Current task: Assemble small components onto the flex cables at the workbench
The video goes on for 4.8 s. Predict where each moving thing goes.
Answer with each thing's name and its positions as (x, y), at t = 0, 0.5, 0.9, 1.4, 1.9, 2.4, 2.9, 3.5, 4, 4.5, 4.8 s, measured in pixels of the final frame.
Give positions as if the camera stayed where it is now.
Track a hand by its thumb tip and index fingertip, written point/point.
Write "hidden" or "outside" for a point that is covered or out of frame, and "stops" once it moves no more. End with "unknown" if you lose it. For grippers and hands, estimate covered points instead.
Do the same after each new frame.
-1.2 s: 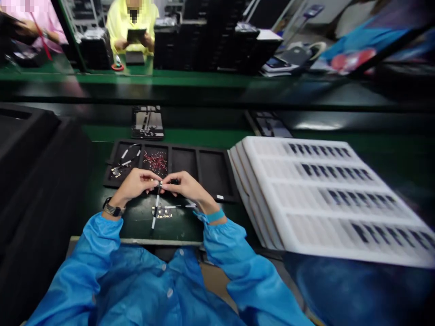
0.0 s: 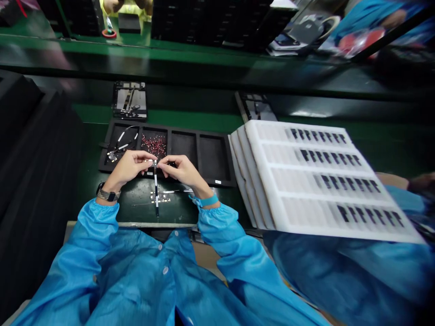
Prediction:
black flex cable with white labels and small board: (156, 186) (154, 190) (153, 192) (154, 191) (158, 185) (131, 142) (130, 135) (146, 141) (151, 145) (154, 147) (155, 148)
left hand: (154, 164)/(157, 161) (156, 169)/(159, 167) (157, 171)/(160, 169) (158, 170)/(161, 169) (156, 164)/(155, 161) (117, 138)/(112, 132) (119, 140)/(116, 130) (144, 151)/(137, 147) (154, 156)/(144, 152) (157, 160)/(146, 155) (157, 159)/(146, 155)
right hand: (157, 165)/(158, 170) (159, 173)/(159, 177) (158, 174)/(161, 178) (158, 174)/(161, 177) (155, 160)/(159, 164) (159, 168)/(156, 167) (153, 165)/(150, 168) (153, 158)/(153, 161) (153, 158)/(155, 163) (154, 163)/(156, 166) (154, 162)/(155, 164)

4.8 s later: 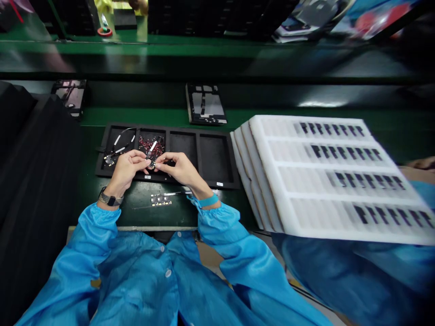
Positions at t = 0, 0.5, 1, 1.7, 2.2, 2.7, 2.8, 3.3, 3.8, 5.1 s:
black flex cable with white labels and small board: (152, 150) (146, 109) (203, 92) (183, 100) stops
black flex cable with white labels and small board: hidden hidden hidden (165, 200) (173, 201) (170, 198) (177, 192) (167, 183) (160, 191) (161, 194)
left hand: (156, 162)/(145, 157) (154, 110)/(154, 102) (202, 114)/(205, 118) (153, 203)/(154, 197) (151, 203)/(154, 202) (139, 172)/(142, 166) (154, 164)/(155, 159) (163, 163)/(163, 162) (163, 169)/(163, 167) (163, 173)/(166, 172)
right hand: (153, 165)/(155, 167) (202, 139)/(201, 144) (219, 132)/(212, 138) (172, 188)/(172, 192) (174, 216)/(161, 216) (181, 156)/(179, 160) (176, 156)/(174, 160) (165, 165)/(164, 169) (163, 172)/(165, 175) (163, 178)/(166, 177)

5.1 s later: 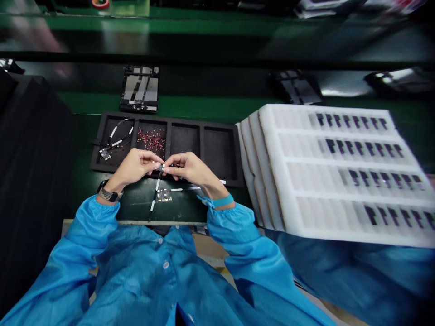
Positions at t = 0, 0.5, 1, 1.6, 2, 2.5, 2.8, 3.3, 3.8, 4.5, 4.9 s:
black flex cable with white labels and small board: (156, 189) (136, 142) (113, 125) (131, 116) (134, 130) (141, 132) (142, 133) (144, 135) (141, 139) stops
left hand: (160, 167)/(164, 166) (121, 134)/(118, 129) (109, 132)/(102, 123) (127, 134)/(120, 127) (136, 141)/(129, 135) (143, 144)/(134, 138) (146, 145)/(137, 140) (149, 147)/(141, 142) (149, 149)/(141, 144) (148, 151)/(142, 146) (149, 152)/(143, 147)
right hand: (160, 172)/(163, 171) (168, 150)/(167, 148) (138, 156)/(139, 157) (144, 145)/(144, 147) (149, 149)/(150, 150) (147, 149)/(149, 153) (146, 150)/(149, 153) (146, 153)/(149, 156) stops

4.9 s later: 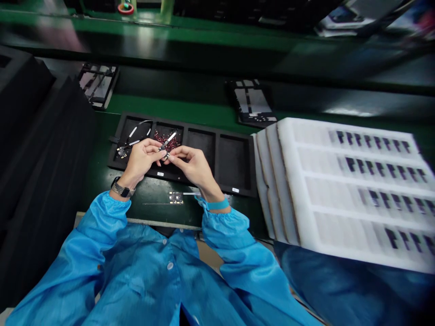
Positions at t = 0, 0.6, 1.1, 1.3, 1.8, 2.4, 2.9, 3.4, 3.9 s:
black flex cable with white labels and small board: (168, 142) (185, 95) (262, 83) (268, 85) (289, 93) stops
black flex cable with white labels and small board: hidden hidden hidden hidden (189, 194) (189, 187) (179, 183) (180, 171) (181, 158)
small black rectangular module: hidden hidden hidden hidden hidden hidden (367, 147) outside (213, 146)
left hand: (167, 153)/(161, 147) (168, 114)/(169, 102) (251, 103)/(247, 107) (241, 109)/(239, 111) (168, 191)/(169, 186) (169, 191)/(168, 186) (161, 187)/(157, 177) unknown
right hand: (165, 156)/(168, 158) (211, 143)/(206, 145) (246, 136)/(237, 139) (243, 136)/(235, 139) (274, 146)/(264, 147) outside (364, 160)/(346, 143) outside (221, 123)/(205, 143)

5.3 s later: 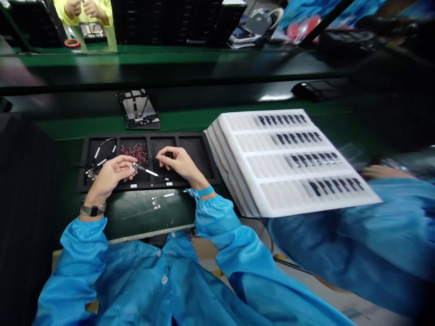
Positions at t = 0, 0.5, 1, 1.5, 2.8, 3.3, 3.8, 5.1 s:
black flex cable with white labels and small board: (146, 170) (148, 177) (145, 176) (144, 176) (147, 180) (143, 176) (103, 150) (119, 151)
small black rectangular module: (169, 156) (160, 167) (160, 170) (160, 170) (158, 172) (158, 169) (148, 160) (146, 162)
left hand: (139, 171)/(137, 162) (145, 172)/(144, 167) (146, 173)/(146, 170) (145, 174)/(146, 169) (146, 178)/(146, 175) (143, 174)/(140, 170) (92, 149)/(87, 142) (117, 158)/(113, 151)
right hand: (155, 157)/(157, 159) (145, 170)/(149, 172) (146, 173)/(149, 176) (147, 173)/(150, 175) (145, 180)/(148, 180) (140, 172)/(146, 173) (141, 166)/(137, 164) (130, 165)/(131, 166)

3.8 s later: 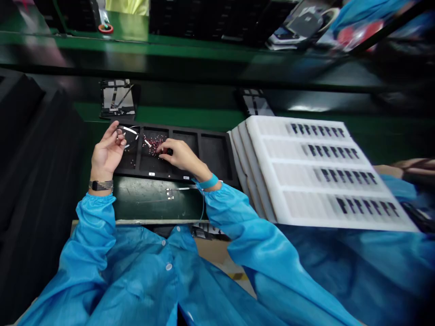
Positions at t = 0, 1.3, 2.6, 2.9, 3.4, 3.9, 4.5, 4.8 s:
black flex cable with white labels and small board: (133, 132) (148, 133) (157, 138) (161, 136) (218, 60) (245, 89) (247, 106) (247, 106)
small black rectangular module: (169, 151) (168, 151) (170, 152) (171, 151) (218, 140) (236, 137) (204, 145) (174, 156)
left hand: (120, 131)/(117, 123) (142, 144)/(138, 136) (156, 152)/(145, 149) (156, 150)/(145, 146) (198, 84)/(209, 76) (220, 111)/(222, 115) (166, 198)/(168, 191) (167, 197)/(169, 191)
right hand: (160, 155)/(157, 153) (152, 152)/(153, 154) (155, 155)/(155, 156) (156, 153)/(157, 152) (213, 132)/(209, 134) (232, 126)/(228, 129) (189, 141)/(187, 139) (166, 159)/(161, 153)

